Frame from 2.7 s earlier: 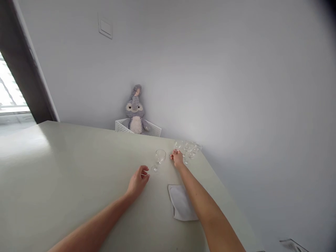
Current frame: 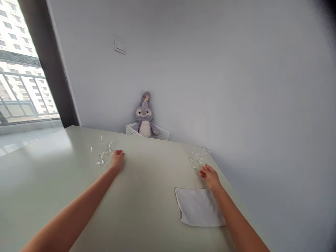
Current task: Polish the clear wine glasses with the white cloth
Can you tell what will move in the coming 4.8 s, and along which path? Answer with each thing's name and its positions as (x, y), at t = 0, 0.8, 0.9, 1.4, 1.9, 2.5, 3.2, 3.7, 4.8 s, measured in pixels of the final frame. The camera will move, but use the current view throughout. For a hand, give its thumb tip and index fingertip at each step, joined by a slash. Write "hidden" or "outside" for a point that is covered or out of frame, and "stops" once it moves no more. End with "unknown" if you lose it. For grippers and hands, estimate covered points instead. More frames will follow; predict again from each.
clear wine glass: (195, 156) (143, 162) (142, 161) (118, 161) (108, 157) (118, 148) stops
clear wine glass: (201, 155) (201, 155) (201, 155) (193, 153) (167, 150) (110, 155) stops
clear wine glass: (206, 153) (206, 153) (206, 153) (206, 153) (206, 153) (206, 153) (186, 153) (131, 153) (115, 165)
left hand: (125, 153)/(124, 151) (146, 169)/(145, 165) (144, 168)/(144, 166) (122, 162)/(121, 160) (112, 162)/(112, 158) (121, 166)/(122, 163) (135, 173)/(139, 172) (112, 163)/(104, 161) (123, 168)/(122, 163)
right hand: (202, 168)/(204, 166) (164, 169)/(163, 162) (172, 166)/(173, 160) (189, 157)/(196, 153) (165, 154)/(167, 152) (161, 159)/(163, 155) (181, 156)/(183, 155) (128, 161)/(129, 158) (125, 170)/(124, 162)

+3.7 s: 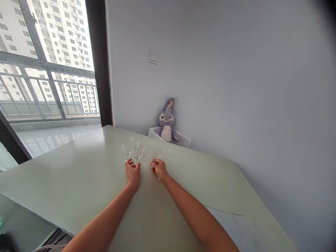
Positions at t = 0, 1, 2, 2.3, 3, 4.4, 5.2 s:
white cloth: (239, 230) (239, 230) (182, 188) (179, 165) (252, 204) hidden (216, 194)
clear wine glass: (156, 156) (142, 166) (136, 163) (136, 163) (136, 163) (140, 160) (171, 171)
left hand: (138, 163)/(132, 160) (149, 170)/(149, 165) (156, 172)/(155, 164) (157, 176)/(160, 169) (158, 174)/(160, 168) (137, 162)/(141, 162) (171, 168)/(171, 166)
right hand: (152, 163)/(153, 161) (150, 172)/(149, 164) (168, 187)/(171, 181) (166, 168)/(167, 160) (236, 196)/(243, 197) unknown

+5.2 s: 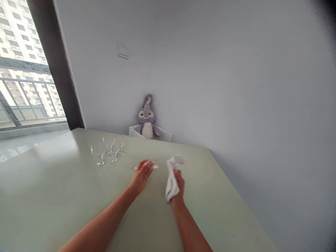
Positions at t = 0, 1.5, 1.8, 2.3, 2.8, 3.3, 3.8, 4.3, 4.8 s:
white cloth: (173, 178) (187, 209) (182, 210) (181, 207) (181, 205) (185, 183) (172, 180) (171, 175) (167, 176)
clear wine glass: (147, 167) (166, 198) (168, 188) (169, 191) (166, 205) (164, 188) (165, 176) (162, 172) (154, 162)
left hand: (147, 164)/(147, 162) (168, 194)/(169, 209) (164, 192)/(162, 192) (160, 196)/(161, 191) (158, 206)/(159, 213) (158, 194)/(157, 200) (160, 183)/(161, 185) (161, 172)/(165, 169) (158, 165)/(154, 157)
right hand: (172, 172)/(166, 168) (180, 207)/(180, 209) (176, 195)/(175, 198) (176, 191)/(173, 195) (181, 217)/(185, 223) (179, 200)/(176, 184) (182, 168)/(173, 175) (173, 175)/(166, 176) (169, 180)/(167, 188)

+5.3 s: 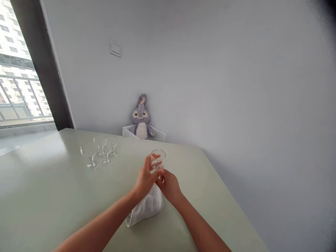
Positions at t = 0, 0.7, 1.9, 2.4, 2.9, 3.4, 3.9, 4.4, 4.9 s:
white cloth: (149, 205) (149, 205) (149, 205) (149, 205) (149, 205) (141, 203) (143, 201) (144, 203) (152, 180)
clear wine glass: (106, 153) (106, 153) (106, 151) (107, 152) (123, 155) (131, 161) (132, 161) (133, 161) (135, 162)
clear wine glass: (158, 160) (198, 155) stops
left hand: (161, 168)/(156, 156) (139, 174)/(139, 165) (100, 154)/(104, 153) (99, 153)/(106, 153) (118, 153)/(121, 154) (129, 160)/(129, 158) (130, 161)/(130, 160) (131, 162)/(131, 159) (134, 164)/(138, 157)
right hand: (157, 176)/(157, 174) (191, 159)/(191, 162) unknown

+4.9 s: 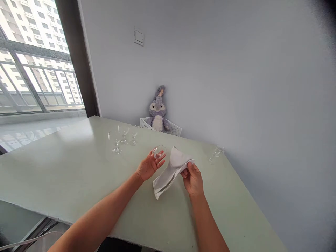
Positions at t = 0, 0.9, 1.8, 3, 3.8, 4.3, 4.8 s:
white cloth: (171, 172) (176, 171) (166, 172) (188, 219) (181, 200) (201, 181) (184, 175)
clear wine glass: (158, 153) (165, 160) (162, 159) (183, 221) (183, 194) (173, 186) (180, 186)
left hand: (154, 154)/(158, 148) (162, 163)/(164, 153) (164, 164)/(164, 154) (177, 206)/(170, 224) (172, 194)/(171, 191) (163, 189)/(162, 201) (169, 190)/(165, 196)
right hand: (189, 163)/(189, 169) (189, 164)/(187, 164) (168, 173)/(166, 166) (199, 245)/(196, 237) (188, 201)/(178, 199) (209, 190)/(199, 191) (185, 170)/(181, 178)

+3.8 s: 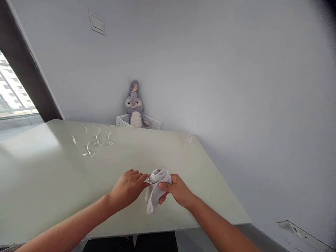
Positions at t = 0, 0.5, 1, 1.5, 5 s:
white cloth: (158, 186) (174, 166) (161, 164) (149, 170) (149, 181)
clear wine glass: (152, 179) (145, 175) (153, 173) (149, 151) (180, 139)
left hand: (149, 183)/(149, 181) (139, 181)/(140, 192) (146, 181)/(143, 187) (144, 159)/(143, 162) (145, 166)/(148, 164)
right hand: (161, 184)/(155, 186) (178, 171)/(171, 174) (158, 158)/(156, 167) (148, 170)/(145, 170) unknown

